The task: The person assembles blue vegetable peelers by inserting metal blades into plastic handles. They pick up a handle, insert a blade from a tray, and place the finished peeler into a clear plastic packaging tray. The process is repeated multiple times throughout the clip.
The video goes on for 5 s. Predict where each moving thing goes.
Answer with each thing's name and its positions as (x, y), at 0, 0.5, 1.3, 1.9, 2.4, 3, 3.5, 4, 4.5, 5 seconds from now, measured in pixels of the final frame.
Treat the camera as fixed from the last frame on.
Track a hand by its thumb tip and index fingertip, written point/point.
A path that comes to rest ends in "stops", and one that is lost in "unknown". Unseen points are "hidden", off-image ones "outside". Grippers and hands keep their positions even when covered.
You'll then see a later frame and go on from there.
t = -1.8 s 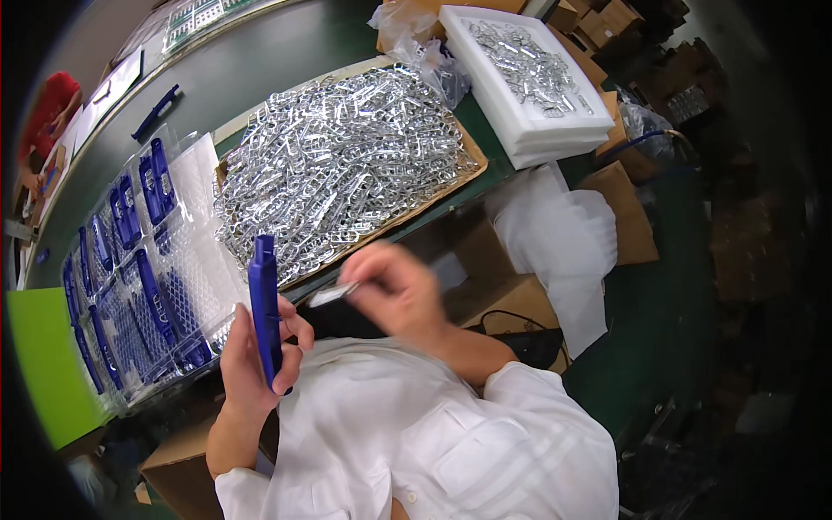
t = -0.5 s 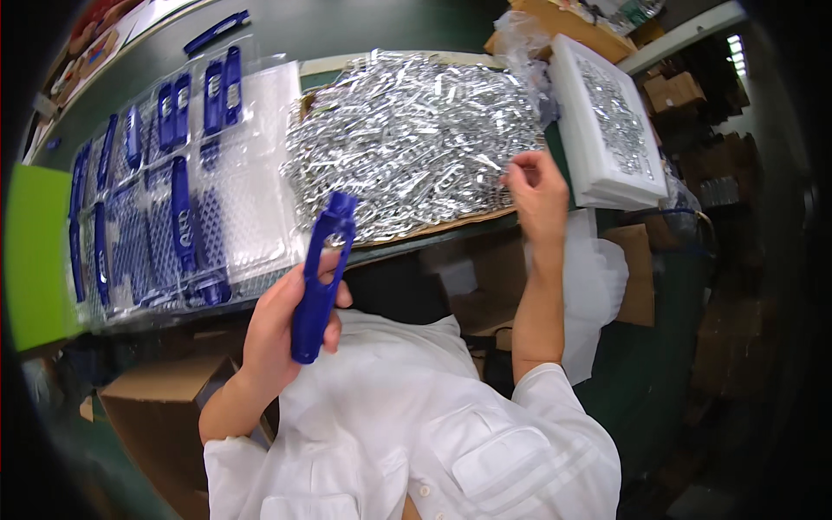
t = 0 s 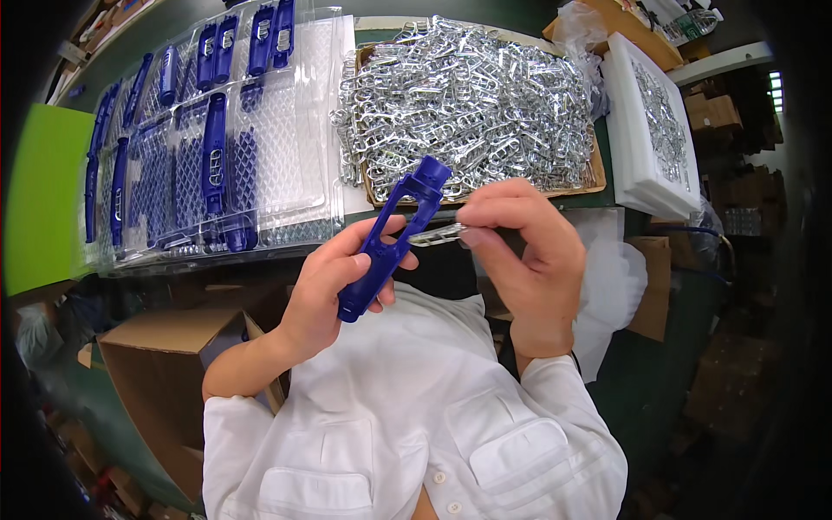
blue plastic handle: (393, 239) (409, 240) (401, 229) (395, 219) (399, 255) (393, 252) (399, 249) (403, 250) (402, 250) (406, 244)
silver metal insert: (438, 235) (407, 240) (398, 233) (394, 230) (402, 251) (400, 244) (403, 248) (406, 249) (400, 248) (411, 245)
left hand: (364, 253)/(395, 219) (377, 271)/(401, 229) (385, 251)/(402, 233) (388, 231)/(398, 232) (379, 291)/(372, 228) (374, 290)/(360, 242) (379, 288)/(366, 258) (375, 282)/(381, 255) (383, 292)/(371, 254) (374, 290)/(365, 253)
right hand: (467, 233)/(469, 216) (434, 225)/(434, 214) (407, 220)/(415, 187) (401, 210)/(407, 189) (442, 268)/(434, 185) (438, 253)/(433, 177) (441, 249)/(434, 175) (442, 251)/(434, 176) (440, 253)/(433, 185) (448, 236)/(436, 167)

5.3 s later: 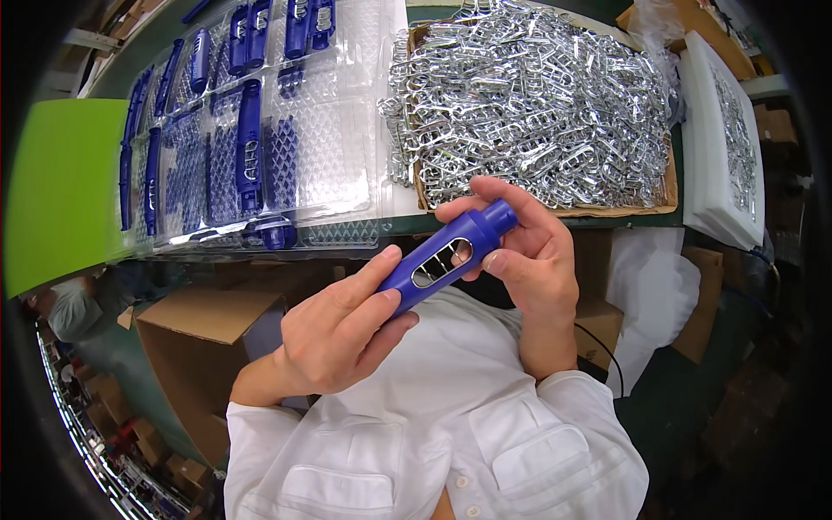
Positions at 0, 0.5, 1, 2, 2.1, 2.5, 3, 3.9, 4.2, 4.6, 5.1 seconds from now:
blue plastic handle: (439, 261) (413, 199) outside outside outside outside hidden hidden hidden hidden hidden
silver metal insert: (442, 263) (410, 192) outside outside outside outside hidden hidden hidden hidden hidden
blue plastic handle: (322, 18) (322, 18) (322, 18) (289, 21) (256, 11) (387, 332) (408, 289) (442, 344) (449, 334) (455, 330) (470, 311)
left hand: (407, 314)/(392, 288) (357, 246)/(370, 191) outside (289, 22)/(292, 18) (240, 27)/(260, 18) (262, 301)/(310, 318) (364, 312)/(401, 256) (432, 322)/(465, 320) (421, 326)/(461, 322) (430, 348)/(461, 324) (448, 332)/(452, 329)
right hand: (487, 261)/(475, 179) (499, 252)/(519, 170) (536, 261)/(548, 210) (538, 270)/(543, 239) (543, 273)/(555, 235) (453, 343)/(439, 263) (434, 328)/(423, 276) (496, 308)/(466, 255) (504, 312)/(484, 255) (503, 317)/(487, 259) (493, 320)/(492, 253)

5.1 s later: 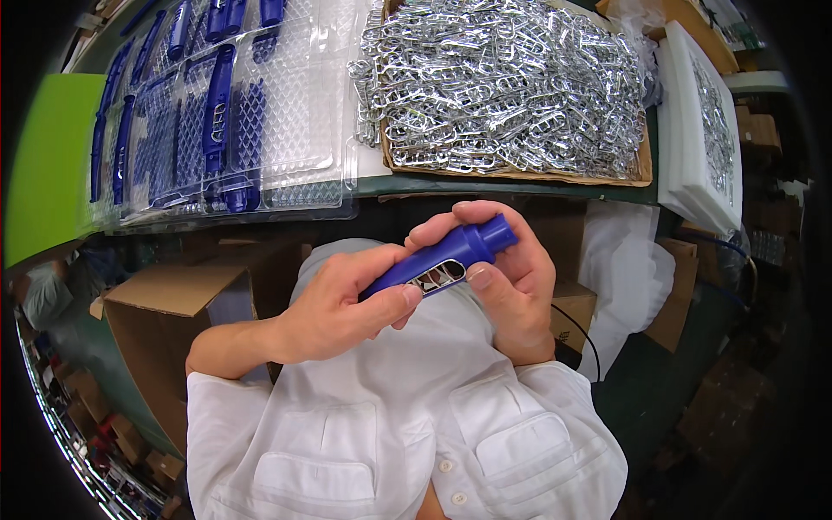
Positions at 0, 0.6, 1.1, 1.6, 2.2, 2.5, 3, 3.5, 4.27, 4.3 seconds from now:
blue plastic handle: (435, 264) (438, 266) (429, 263) (428, 260) (431, 259) (427, 258) (418, 254) (427, 247) (399, 14) (405, 10)
left hand: (413, 291)/(417, 291) (413, 291)/(423, 266) (406, 280)/(435, 277) (399, 283)/(426, 283) (411, 275)/(423, 286) (402, 275)/(417, 291) (389, 279)/(422, 276) (396, 293)/(416, 248) (332, 24)/(360, 63) (338, 14)/(365, 53)
right hand: (460, 274)/(459, 203) (433, 285)/(446, 199) (451, 258)/(439, 191) (446, 267)/(437, 195) (460, 263)/(440, 189) (453, 264)/(437, 190) (460, 250)/(433, 185) (472, 249)/(442, 181) (522, 211)/(520, 164) (523, 211)/(520, 166)

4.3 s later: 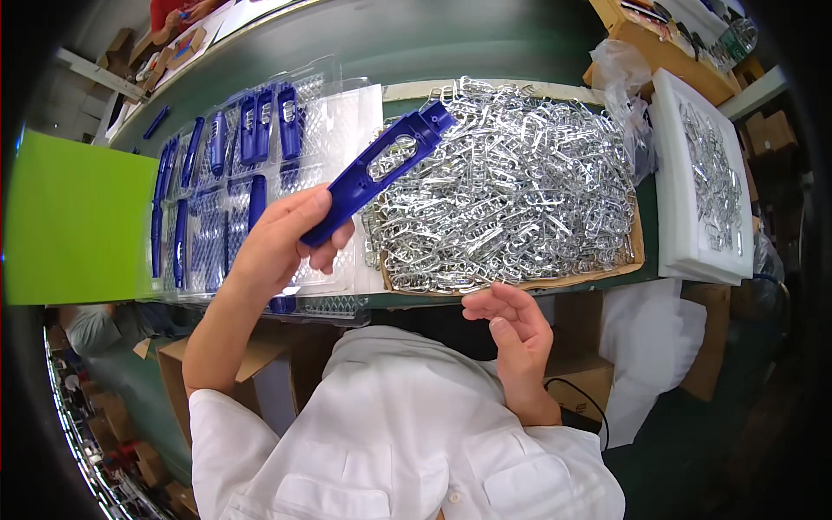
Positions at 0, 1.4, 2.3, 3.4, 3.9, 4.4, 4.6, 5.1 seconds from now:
blue plastic handle: (377, 173) (379, 65) hidden hidden hidden hidden hidden hidden
blue plastic handle: (289, 122) (280, 122) (408, 358) (404, 348) (402, 350) (402, 347) (404, 347) (407, 340)
left hand: (324, 192)/(353, 212) (271, 142)/(278, 147) (374, 372)/(409, 365) (387, 367)/(393, 369) (383, 366)/(404, 360) (375, 372)/(409, 355) (376, 372)/(408, 352) (384, 369)/(408, 348)
right hand: (494, 322)/(493, 284) (514, 324)/(517, 296) (424, 347)/(413, 297) (406, 363)/(411, 301) (405, 364)/(411, 297) (409, 358)/(413, 291) (410, 360)/(412, 294) (418, 351)/(418, 287)

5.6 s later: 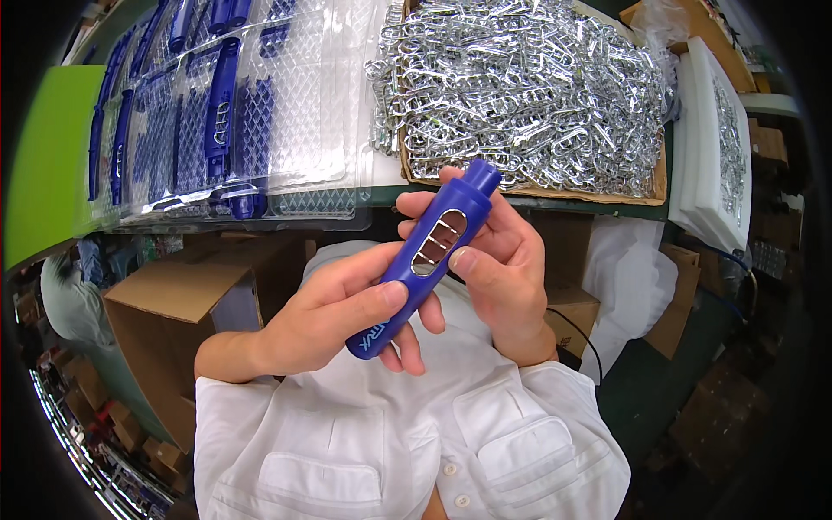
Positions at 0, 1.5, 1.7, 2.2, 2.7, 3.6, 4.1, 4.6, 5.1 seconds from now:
blue plastic handle: (426, 259) (458, 213) (485, 32) outside outside stops
blue plastic handle: (220, 14) (220, 14) (220, 14) (220, 14) (225, 1) (170, 64) (254, 202) (295, 190) (307, 198)
left hand: (401, 280)/(430, 262) (376, 262)/(392, 233) (363, 102)/(380, 72) outside outside (163, 49)/(192, 37) (239, 196)/(265, 169) (220, 213)/(241, 168) (233, 208)/(249, 176)
right hand: (455, 253)/(448, 166) (483, 237)/(491, 155) (500, 222)/(507, 156) (525, 216)/(526, 178) (522, 213)/(522, 179) (488, 228)/(490, 180) (339, 303)/(311, 235) (376, 273)/(365, 238) (379, 279)/(374, 258)

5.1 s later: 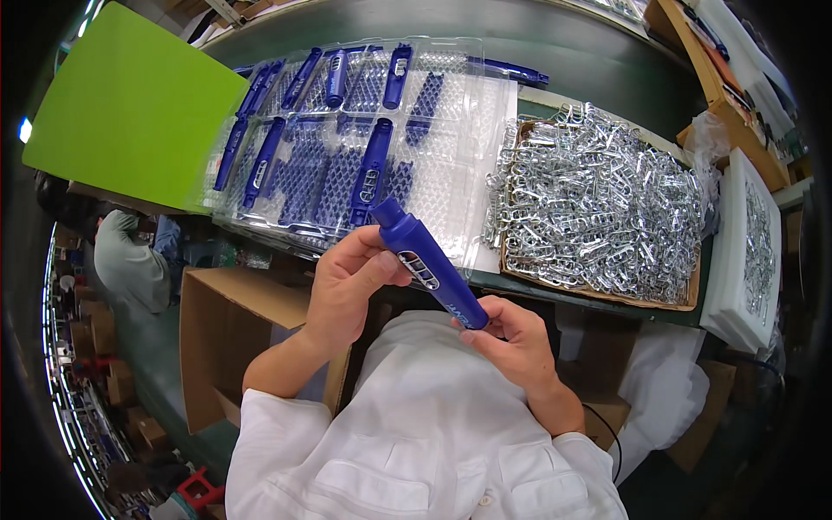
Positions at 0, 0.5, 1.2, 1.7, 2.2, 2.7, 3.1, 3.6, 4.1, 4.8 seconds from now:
blue plastic handle: (429, 265) (432, 264) (425, 276) (416, 276) (447, 259) (471, 246) (470, 252) (476, 244) (492, 236) (506, 238)
blue plastic handle: (337, 78) (337, 78) (337, 78) (337, 78) (334, 82) (316, 93) (316, 135) (335, 78) (383, 87) (383, 87)
left hand: (387, 255)/(401, 237) (387, 252)/(400, 235) (370, 224)/(397, 208) (345, 154)/(370, 149) (340, 76)/(318, 87) (310, 127)/(297, 112) (315, 172)/(301, 149) (338, 95)/(320, 91) (409, 74)/(391, 73) (383, 70)/(380, 79)
right hand: (465, 338)/(465, 321) (466, 333)/(469, 314) (474, 335)/(478, 318) (457, 345)/(466, 321) (479, 326)/(494, 304) (489, 319)/(505, 296) (490, 325)/(504, 305) (492, 320)/(506, 304) (504, 312)/(521, 293) (516, 313)/(533, 293)

